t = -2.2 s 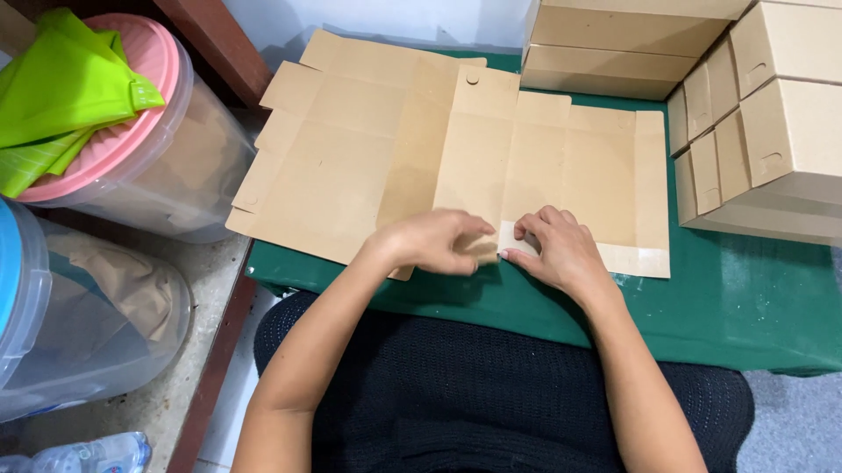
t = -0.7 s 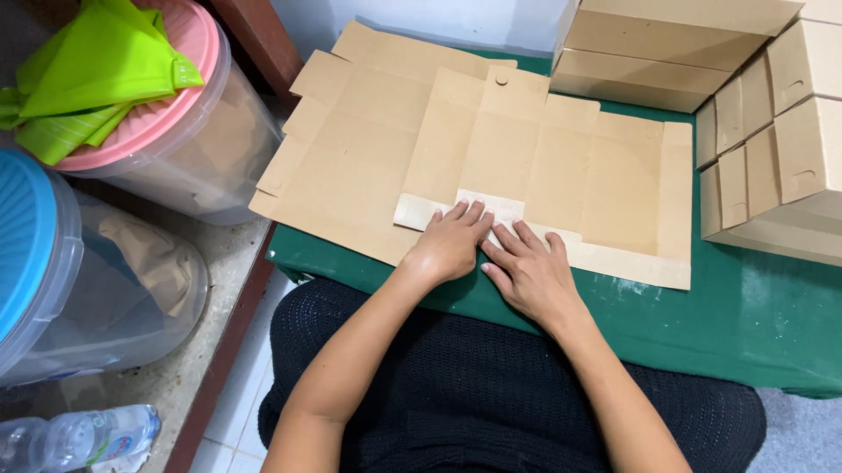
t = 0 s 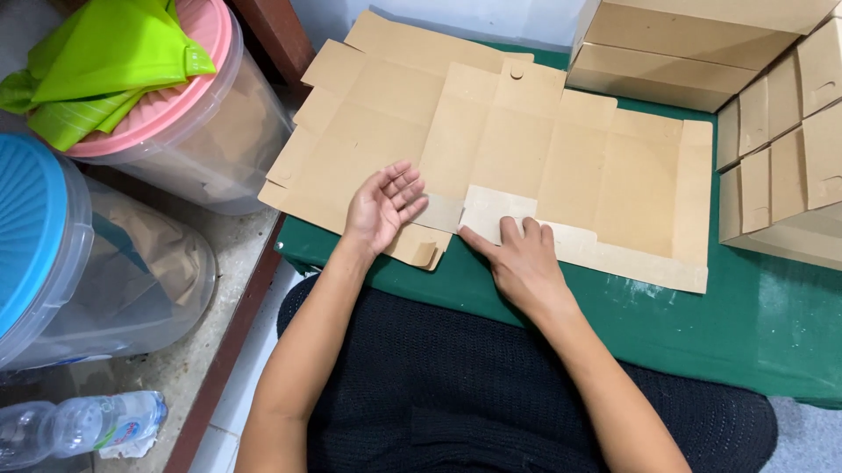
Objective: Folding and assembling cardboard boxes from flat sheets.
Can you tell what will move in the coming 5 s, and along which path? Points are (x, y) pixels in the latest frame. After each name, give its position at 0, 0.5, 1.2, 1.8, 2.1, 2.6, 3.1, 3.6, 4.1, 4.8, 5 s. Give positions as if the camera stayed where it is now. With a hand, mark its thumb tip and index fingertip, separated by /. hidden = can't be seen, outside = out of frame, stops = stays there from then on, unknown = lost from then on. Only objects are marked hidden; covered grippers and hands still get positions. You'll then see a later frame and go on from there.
brown die-cut cardboard box sheet: (563, 168) (561, 169) (552, 169) (556, 161) (555, 163) (560, 161) (564, 160) (559, 161) (563, 162) (448, 157) (409, 169)
left hand: (383, 171)/(406, 163) (445, 225)/(451, 217) (443, 231)/(450, 206) (473, 251)/(478, 220) (475, 250)/(478, 221) (475, 253)/(478, 222) (479, 249)/(479, 215) (481, 246)/(479, 220) (435, 159)/(420, 111) (308, 183)/(301, 152) (292, 218)/(280, 176)
right hand: (491, 245)/(466, 227) (490, 244)/(458, 226) (473, 250)/(453, 231) (487, 263)/(498, 225) (520, 278)/(527, 237) (597, 291)/(605, 250) (643, 290)/(668, 256) (550, 260)/(562, 234) (551, 246)/(554, 236) (489, 234)/(481, 230) (486, 226)/(477, 215)

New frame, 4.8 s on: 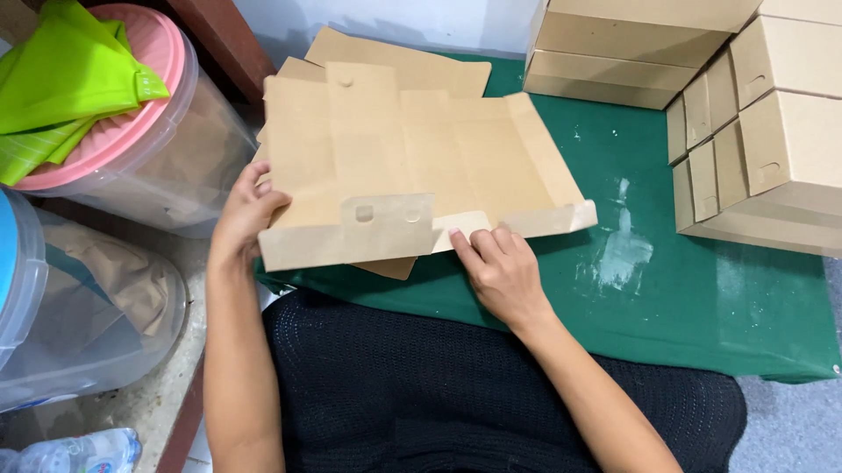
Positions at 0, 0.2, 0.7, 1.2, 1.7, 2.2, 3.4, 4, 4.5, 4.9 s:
brown die-cut cardboard box sheet: (421, 164) (383, 178) (437, 206) (496, 220) (516, 204) (515, 186) (512, 150) stops
left hand: (283, 197)/(275, 166) (267, 232)/(253, 191) (432, 314)/(392, 279) (540, 417)/(569, 400) (419, 157)/(410, 124) (374, 162)/(379, 146) (541, 276)/(562, 234) (577, 239)/(584, 207) (553, 182)/(560, 169) (560, 206)/(562, 200)
right hand: (464, 239)/(457, 234) (461, 230)/(452, 220) (546, 234)/(547, 201) (618, 290)/(605, 249) (652, 179)/(649, 139) (630, 234)/(673, 200) (607, 223)/(615, 199) (605, 244)/(589, 235) stops

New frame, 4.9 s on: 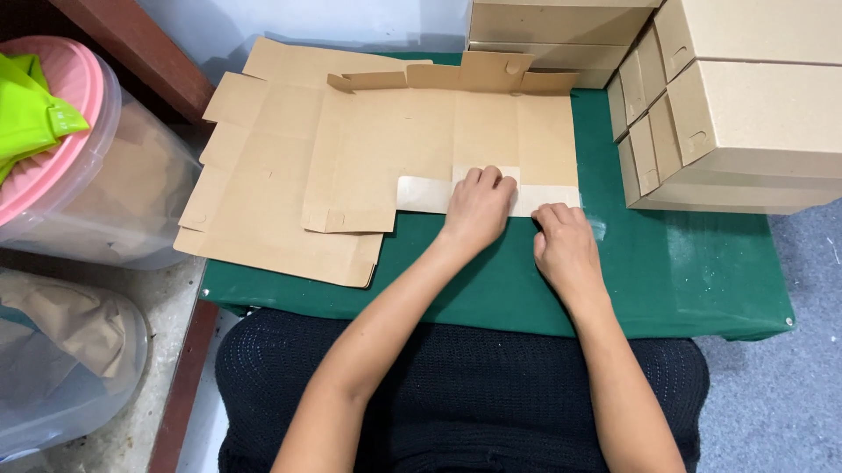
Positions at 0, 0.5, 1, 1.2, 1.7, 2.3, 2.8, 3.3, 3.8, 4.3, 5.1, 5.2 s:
brown die-cut cardboard box sheet: (450, 148) (450, 151) (450, 148) (449, 149) (454, 155) (456, 166) (458, 169) (454, 175) (457, 173) (475, 174) (477, 166) (478, 165)
left hand: (504, 197)/(505, 191) (519, 233)/(525, 210) (520, 233)/(528, 209) (517, 234)/(525, 210) (526, 243)/(532, 218) (489, 251)/(487, 215) (486, 252)/(488, 217) (470, 253)/(443, 217) (450, 256)/(451, 225) (455, 264)/(468, 233) (396, 240)/(411, 230) (390, 227)/(410, 217)
right hand: (546, 229)/(533, 216) (543, 242)/(533, 217) (545, 237)/(550, 213) (542, 242)/(540, 214) (543, 240)/(553, 220) (530, 241)/(539, 225) (495, 252)/(500, 222) (495, 254)/(500, 225) (470, 261)/(465, 228) (481, 262)/(478, 235) (486, 244)/(485, 222) (486, 244)/(485, 223)

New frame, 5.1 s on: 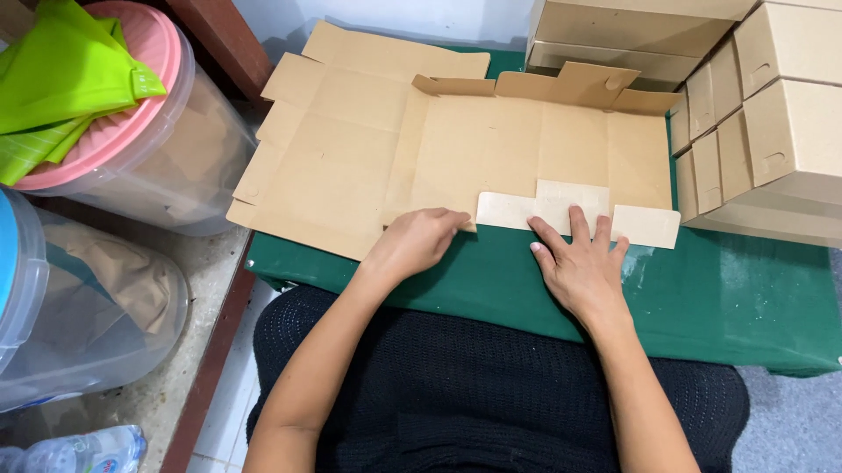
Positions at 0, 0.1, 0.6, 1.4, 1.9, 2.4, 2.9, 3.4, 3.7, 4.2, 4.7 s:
left hand: (447, 229)/(461, 221) (441, 216)/(461, 208) (458, 217)/(463, 218) (435, 229)/(441, 215) (384, 219)/(413, 198) (411, 217)/(430, 205) (443, 230)/(436, 209) (462, 231)/(455, 205) (462, 231)/(455, 204) (466, 232)/(457, 205) (494, 237)/(489, 202)
right hand: (535, 243)/(535, 221) (536, 243)/(534, 222) (533, 244)/(533, 220) (453, 242)/(452, 216) (452, 237)/(452, 218) (455, 234)/(453, 218) (463, 237)/(456, 218) (470, 238)/(468, 214) (489, 246)/(493, 218) (487, 247)/(486, 220) (556, 251)/(565, 223)

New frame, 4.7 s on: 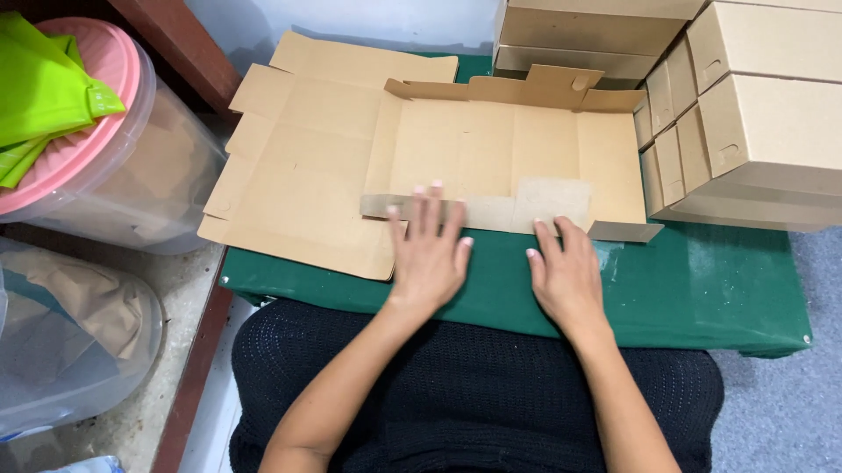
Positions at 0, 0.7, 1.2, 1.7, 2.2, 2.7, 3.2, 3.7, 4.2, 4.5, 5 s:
brown die-cut cardboard box sheet: (509, 162) (507, 161) (506, 162) (499, 162) (498, 166) (508, 148) (508, 138) (522, 142) stops
left hand: (468, 240)/(461, 205) (523, 247)/(522, 221) (398, 183)/(372, 146) (363, 182)/(336, 153) (380, 129)/(379, 95) (435, 51)/(452, 26) (439, 120)/(416, 89) (465, 175)/(473, 121) (420, 171)/(437, 134) (429, 174)/(467, 167) (406, 183)/(417, 163)
right hand: (529, 249)/(536, 222) (560, 254)/(564, 238) (616, 250)/(615, 224) (591, 264)/(588, 248) (538, 290)/(530, 270) (451, 256)/(457, 235) (549, 206)/(553, 189) (580, 220)/(597, 194) (630, 230)/(611, 205) (614, 226)/(593, 196) (603, 228)/(618, 192)

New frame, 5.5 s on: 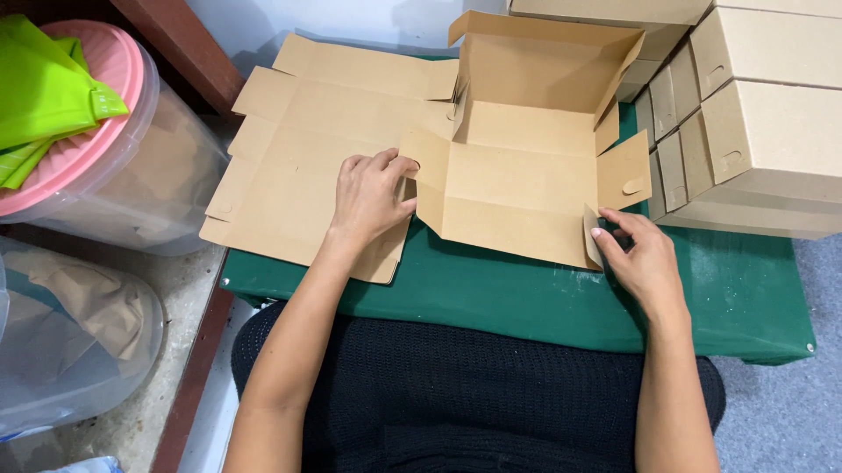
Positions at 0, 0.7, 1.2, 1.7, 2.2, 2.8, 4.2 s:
left hand: (417, 198)/(413, 169) (419, 190)/(424, 179) (418, 230)/(431, 193) (432, 232)/(434, 164) (436, 205)/(432, 152) (441, 197)/(436, 183) (430, 189)/(420, 171)
right hand: (598, 232)/(602, 208) (589, 247)/(589, 230) (595, 269)/(591, 232) (601, 258)/(601, 228) (622, 215)/(638, 189) (617, 202)/(619, 190) (452, 191)/(449, 196)

